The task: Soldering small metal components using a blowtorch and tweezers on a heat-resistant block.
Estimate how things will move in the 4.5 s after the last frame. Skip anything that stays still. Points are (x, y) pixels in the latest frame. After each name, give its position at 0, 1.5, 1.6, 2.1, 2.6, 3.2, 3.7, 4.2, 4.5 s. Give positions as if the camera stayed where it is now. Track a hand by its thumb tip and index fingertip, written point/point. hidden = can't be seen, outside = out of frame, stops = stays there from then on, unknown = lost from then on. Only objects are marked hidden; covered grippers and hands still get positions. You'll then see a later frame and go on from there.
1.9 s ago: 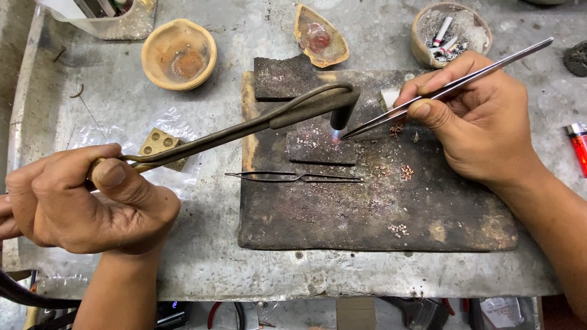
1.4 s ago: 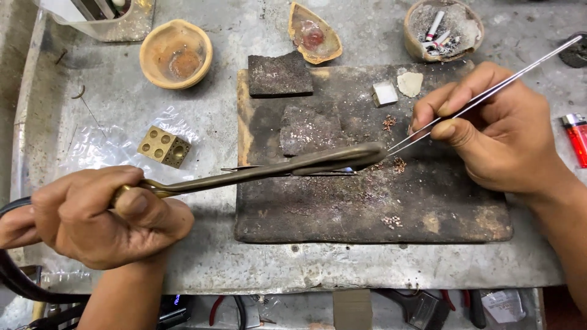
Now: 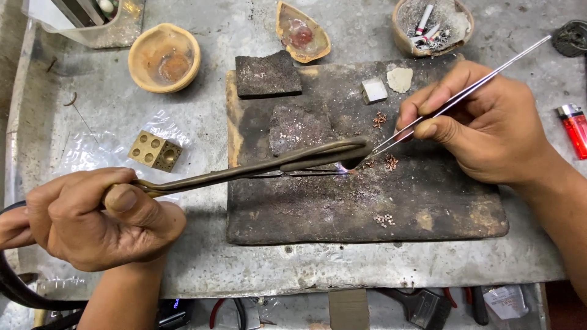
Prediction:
left hand: (119, 185)/(126, 178) (116, 189)/(118, 176) (114, 192)/(117, 176) (109, 194)/(117, 174) (113, 194)/(117, 173) (115, 192)/(119, 172) (115, 193)/(118, 173) (112, 202)/(119, 176) (112, 199)/(123, 174)

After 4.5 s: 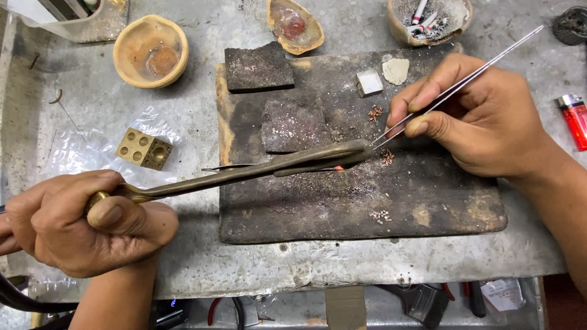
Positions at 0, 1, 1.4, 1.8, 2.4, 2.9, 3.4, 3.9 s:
brass blowtorch: (234, 175) (231, 165) (235, 170) (235, 170) (227, 156) (235, 171) stops
left hand: (95, 201)/(108, 174) (102, 190)/(107, 170) (103, 194)/(108, 172) (105, 192)/(107, 174) (101, 181)/(109, 164) (103, 192)/(108, 173) stops

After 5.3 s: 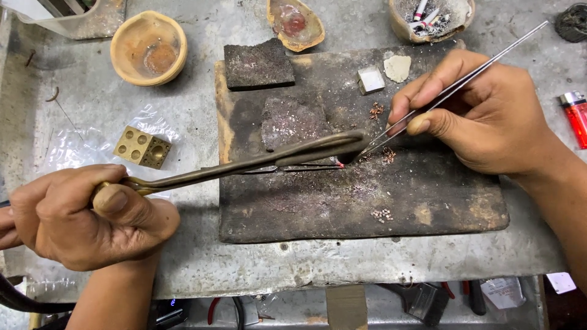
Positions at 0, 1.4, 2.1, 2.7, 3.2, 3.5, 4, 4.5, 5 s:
brass blowtorch: (234, 167) (237, 171) (213, 140) (248, 188) (246, 188) (250, 192) (247, 191) stops
long steel tweezers: (451, 91) (452, 90) (470, 81) (455, 98) (457, 101) (453, 102) (453, 102) (457, 102) (458, 102)
left hand: (103, 189)/(108, 170) (108, 189)/(110, 171) (64, 165)/(90, 165) (144, 187)/(134, 178) (147, 187)/(134, 176) (155, 192)/(135, 175) (145, 188)/(129, 182) stops
right hand: (413, 125)/(421, 101) (411, 125)/(421, 102) (432, 114)/(437, 93) (426, 130)/(428, 115) stops

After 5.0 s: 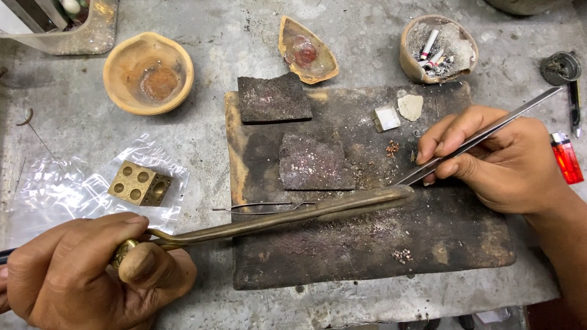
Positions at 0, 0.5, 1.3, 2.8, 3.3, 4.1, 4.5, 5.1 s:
brass blowtorch: (261, 224) (262, 224) (259, 223) (259, 224) (114, 215) outside outside outside
long steel tweezers: (473, 141) (473, 140) (473, 140) (472, 141) (311, 181) (435, 120) (458, 137) (445, 171)
left hand: (148, 230)/(132, 223) (162, 228)/(137, 226) (154, 230)/(130, 220) (140, 241)/(130, 222) unknown
right hand: (439, 167)/(442, 153) (438, 167)/(443, 154) (437, 167)/(441, 153) (435, 169)/(440, 156) (294, 212)/(285, 202) (424, 130)/(416, 118) (443, 152)/(438, 135) (425, 187)/(426, 174)

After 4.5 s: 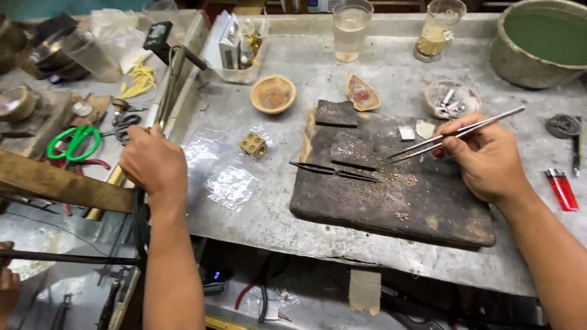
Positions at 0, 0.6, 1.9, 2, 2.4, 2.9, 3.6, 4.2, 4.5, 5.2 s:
brass blowtorch: (163, 115) (180, 137) stops
long steel tweezers: (456, 134) (444, 150) (463, 132) (463, 130) (455, 133) (470, 163) (468, 165) (457, 154) stops
left hand: (155, 129)/(149, 139) (316, 159)/(313, 152) (318, 169)/(317, 165) (318, 168)/(317, 165) (321, 173)/(319, 163) (321, 170)/(321, 162) stops
right hand: (445, 141)/(445, 134) (432, 160)/(433, 153) (447, 137)/(453, 131) (448, 139)/(453, 130) (437, 143)/(438, 136) (454, 179)/(454, 172) (448, 182)/(450, 175) (432, 165)/(439, 158) stops

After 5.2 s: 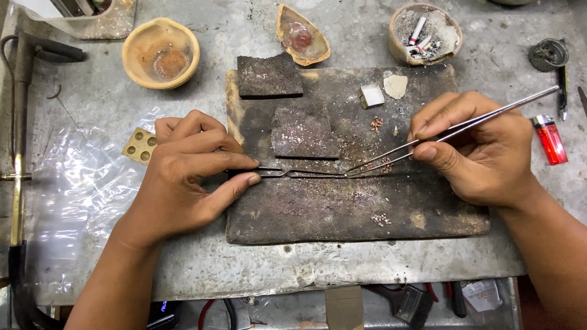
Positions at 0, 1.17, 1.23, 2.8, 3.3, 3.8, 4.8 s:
brass blowtorch: (19, 151) (19, 151) (19, 151) (19, 151) (19, 151) (21, 145) outside
long steel tweezers: (451, 131) (453, 135) (453, 135) (440, 92) hidden hidden (547, 124)
red lighter: (550, 140) (550, 140) (550, 140) (550, 140) (550, 140) (550, 140) (537, 131)
left hand: (263, 177)/(257, 170) (262, 177)/(257, 170) (262, 177)/(258, 170) outside outside outside unknown
right hand: (415, 151)/(424, 135) (414, 152)/(426, 137) (415, 152)/(426, 137) (445, 80)/(451, 71) unknown

